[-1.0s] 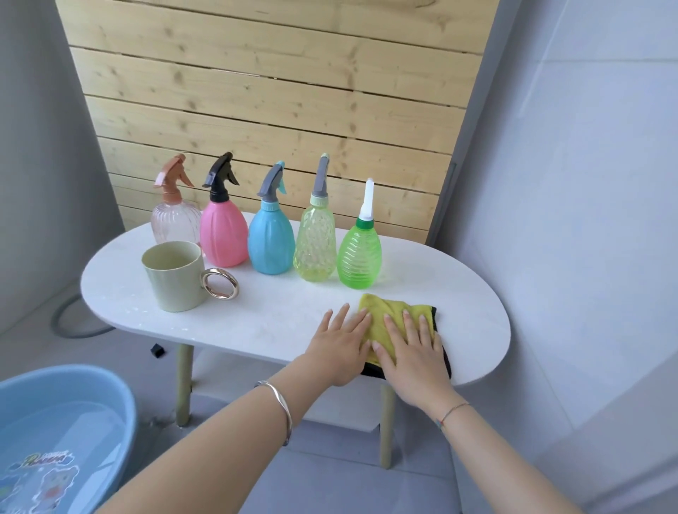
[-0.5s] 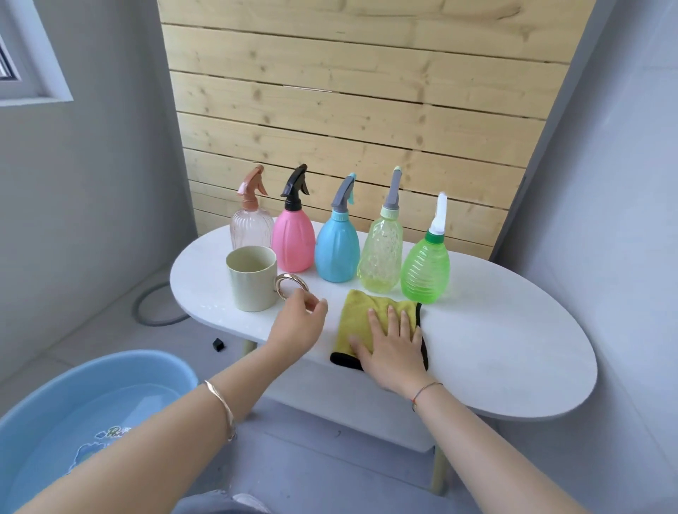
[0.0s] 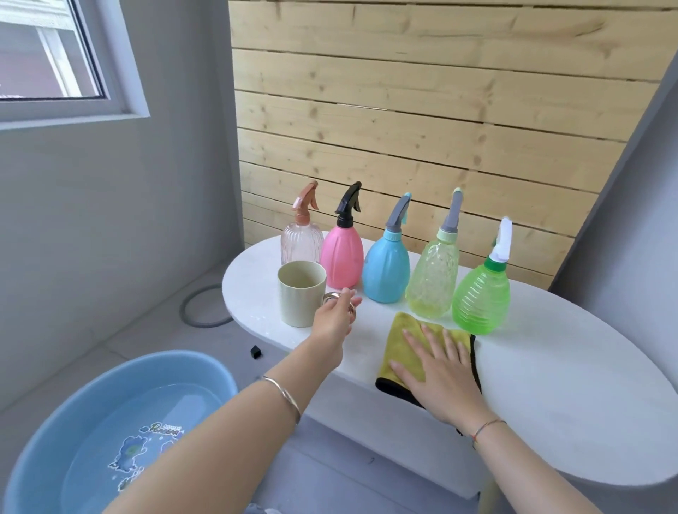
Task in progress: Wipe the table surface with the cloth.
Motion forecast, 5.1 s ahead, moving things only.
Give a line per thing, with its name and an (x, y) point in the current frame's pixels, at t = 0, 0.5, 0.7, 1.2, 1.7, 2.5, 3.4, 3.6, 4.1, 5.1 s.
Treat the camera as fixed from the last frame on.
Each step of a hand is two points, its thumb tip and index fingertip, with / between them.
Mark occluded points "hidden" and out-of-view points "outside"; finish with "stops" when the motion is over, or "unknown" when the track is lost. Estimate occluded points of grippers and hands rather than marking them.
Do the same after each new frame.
yellow cloth with black trim: (429, 358) (359, 336) (329, 322) (286, 312) (284, 311) (244, 273) (323, 314) (321, 315) (325, 320) (454, 372)
pale green mug with gold ring handle: (302, 294) (226, 278) (167, 295) (126, 326) (111, 337) (172, 241) (261, 268) stops
left hand: (347, 292)/(356, 295) (231, 299)/(236, 317) (163, 317)/(161, 338) (84, 365)/(89, 374) (97, 360)/(101, 383) (154, 256)/(173, 267) (253, 275)/(272, 279) (256, 277)/(270, 289) (302, 290)/(311, 275) (446, 363)/(439, 330)
right hand: (400, 364)/(404, 324) (324, 338)/(340, 306) (292, 323)/(310, 296) (250, 312)/(271, 286) (249, 312)/(268, 286) (218, 272)/(231, 256) (296, 316)/(306, 291) (296, 314)/(308, 290) (324, 307)/(328, 288) (462, 369)/(458, 337)

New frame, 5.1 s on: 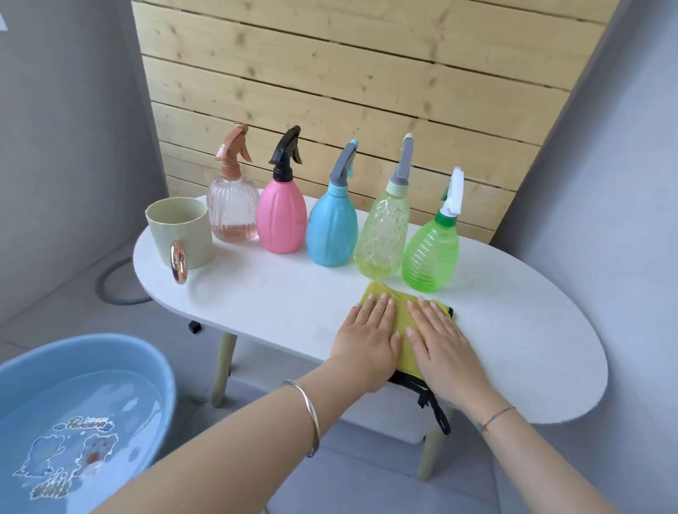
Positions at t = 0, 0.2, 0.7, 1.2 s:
yellow cloth with black trim: (405, 334) (440, 345) (516, 330) (522, 316)
left hand: (396, 326)/(389, 292) (431, 334)/(423, 300) (509, 322)/(495, 291) (518, 312)/(496, 282)
right hand: (413, 331)/(409, 298) (445, 338)/(443, 307) (531, 321)/(525, 297) (533, 311)/(532, 287)

